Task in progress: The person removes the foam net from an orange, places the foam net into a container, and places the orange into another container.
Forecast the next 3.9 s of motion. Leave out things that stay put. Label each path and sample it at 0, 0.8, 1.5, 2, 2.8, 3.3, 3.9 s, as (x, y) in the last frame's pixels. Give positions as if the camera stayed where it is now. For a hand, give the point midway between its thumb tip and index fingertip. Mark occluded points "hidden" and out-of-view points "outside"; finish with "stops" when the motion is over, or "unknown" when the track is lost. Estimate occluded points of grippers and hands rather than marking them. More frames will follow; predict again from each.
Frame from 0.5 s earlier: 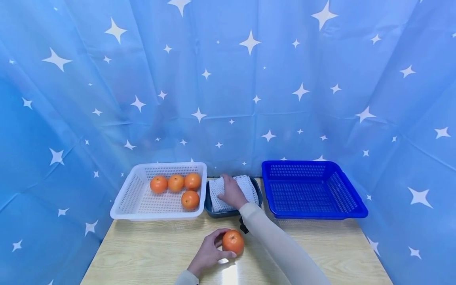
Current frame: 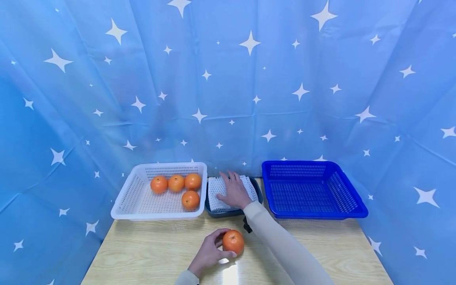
orange: (233, 242) (227, 235) (199, 210) (171, 194) (169, 191) (171, 197) (173, 199)
left hand: (239, 242) (233, 235) (205, 209) (177, 194) (175, 192) (177, 196) (181, 195)
right hand: (224, 184) (227, 185) (224, 192) (208, 206) (197, 217) stops

